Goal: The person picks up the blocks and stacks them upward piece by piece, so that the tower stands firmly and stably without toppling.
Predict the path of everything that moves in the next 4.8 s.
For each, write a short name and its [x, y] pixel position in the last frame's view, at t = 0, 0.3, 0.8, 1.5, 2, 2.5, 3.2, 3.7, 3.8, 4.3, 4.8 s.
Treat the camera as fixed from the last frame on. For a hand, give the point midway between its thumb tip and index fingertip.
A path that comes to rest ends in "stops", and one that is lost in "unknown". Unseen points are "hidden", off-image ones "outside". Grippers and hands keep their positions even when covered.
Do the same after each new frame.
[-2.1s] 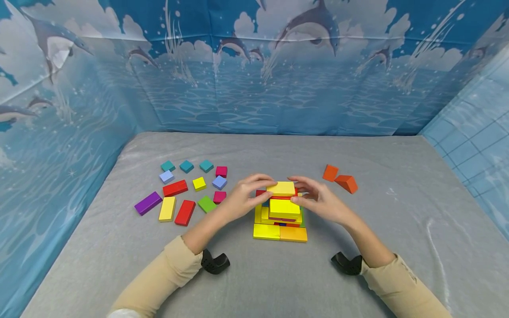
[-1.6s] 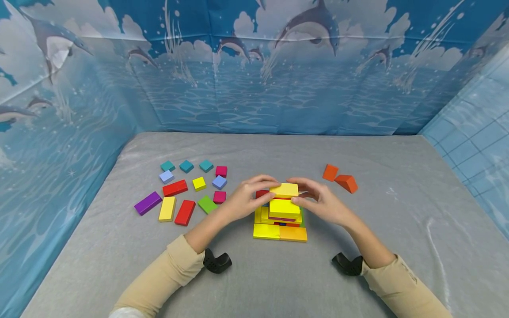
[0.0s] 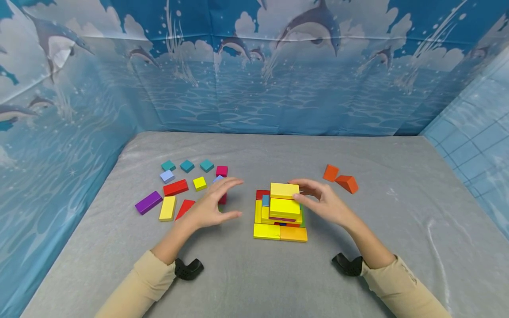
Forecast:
green rectangular block: [209, 206] [210, 207] [211, 213] [267, 207] [283, 206] stops
red rectangular block: [185, 208] [185, 208] [185, 208] [185, 208] [185, 208] [185, 208] [185, 208] [185, 208] [185, 212] [190, 208] [227, 187]
left hand: [250, 199] [222, 205] [217, 213] [272, 210] [289, 208] [292, 207] [263, 196] [202, 208] [198, 212] [195, 212] [231, 193]

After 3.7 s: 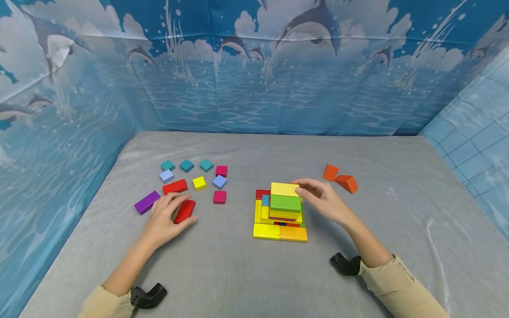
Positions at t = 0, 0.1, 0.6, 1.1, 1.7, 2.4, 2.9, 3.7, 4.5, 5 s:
red rectangular block: [185, 211] [185, 212] [190, 207] [228, 186] [282, 182] [288, 183] [287, 184] stops
pale yellow rectangular block: [167, 206] [167, 206] [167, 206] [167, 206] [167, 206] [167, 206] [167, 206] [167, 205] [187, 203] [249, 194]
left hand: [202, 208] [198, 211] [194, 212] [231, 192] [284, 187] [289, 187] [288, 188] [187, 203] [190, 208] [251, 200]
right hand: [301, 188] [301, 188] [302, 189] [301, 188] [304, 182] [308, 182] [308, 194] [306, 198] stops

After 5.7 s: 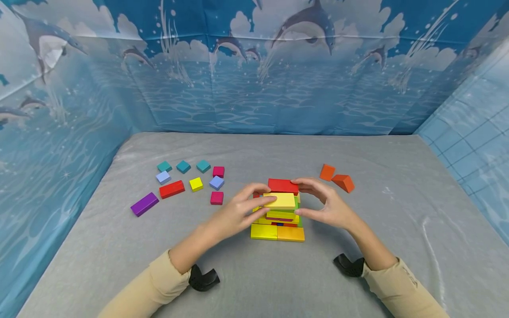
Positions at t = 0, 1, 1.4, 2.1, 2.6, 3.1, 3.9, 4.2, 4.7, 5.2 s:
magenta square block: [216, 198] [216, 198] [216, 198] [225, 193] [270, 182] [276, 184] stops
left hand: [280, 207] [269, 195] [230, 200] [234, 195] [278, 184] [285, 186] [258, 177] [231, 184] [227, 186] [236, 183]

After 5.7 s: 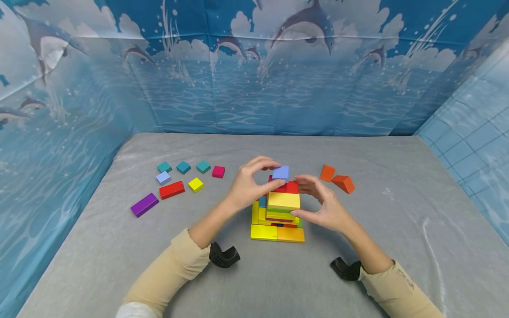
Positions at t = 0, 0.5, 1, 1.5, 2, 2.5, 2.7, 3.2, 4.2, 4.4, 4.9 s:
light blue square block: [281, 173] [293, 184] stops
magenta square block: [219, 171] [219, 171] [219, 171] [219, 171] [219, 171] [222, 175] [223, 175] [246, 172] [275, 197] stops
left hand: [289, 175] [302, 185] [297, 186] [287, 180] [234, 169] [233, 175] [234, 176] [253, 177] [284, 201] stops

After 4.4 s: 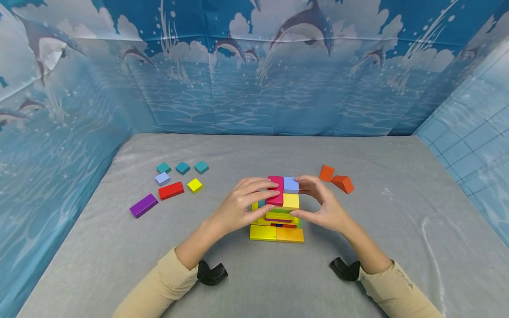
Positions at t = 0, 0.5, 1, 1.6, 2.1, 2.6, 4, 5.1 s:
teal square block: [201, 167] [201, 167] [201, 167] [202, 167] [214, 164] [277, 184] [291, 200] [292, 199]
left hand: [284, 202] [284, 201] [252, 172] [213, 167] [223, 164] [284, 187] [298, 206] [205, 186]

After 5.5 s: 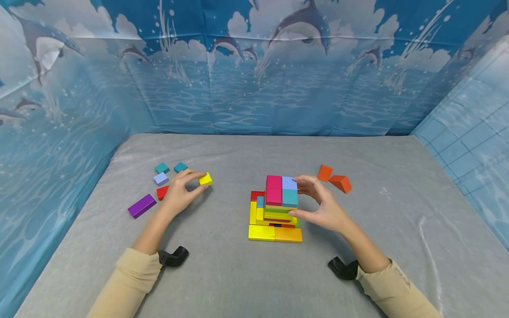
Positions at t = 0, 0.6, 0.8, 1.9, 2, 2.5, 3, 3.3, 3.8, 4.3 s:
yellow square block: [205, 179] [267, 176] [273, 178] stops
teal square block: [181, 167] [181, 167] [181, 167] [181, 167] [181, 167] [181, 167] [190, 163] [230, 153] [288, 170] [292, 176]
left hand: [215, 180] [275, 179] [282, 181] [249, 162] [232, 158] [194, 165] [201, 162] [238, 155] [298, 173] [302, 177]

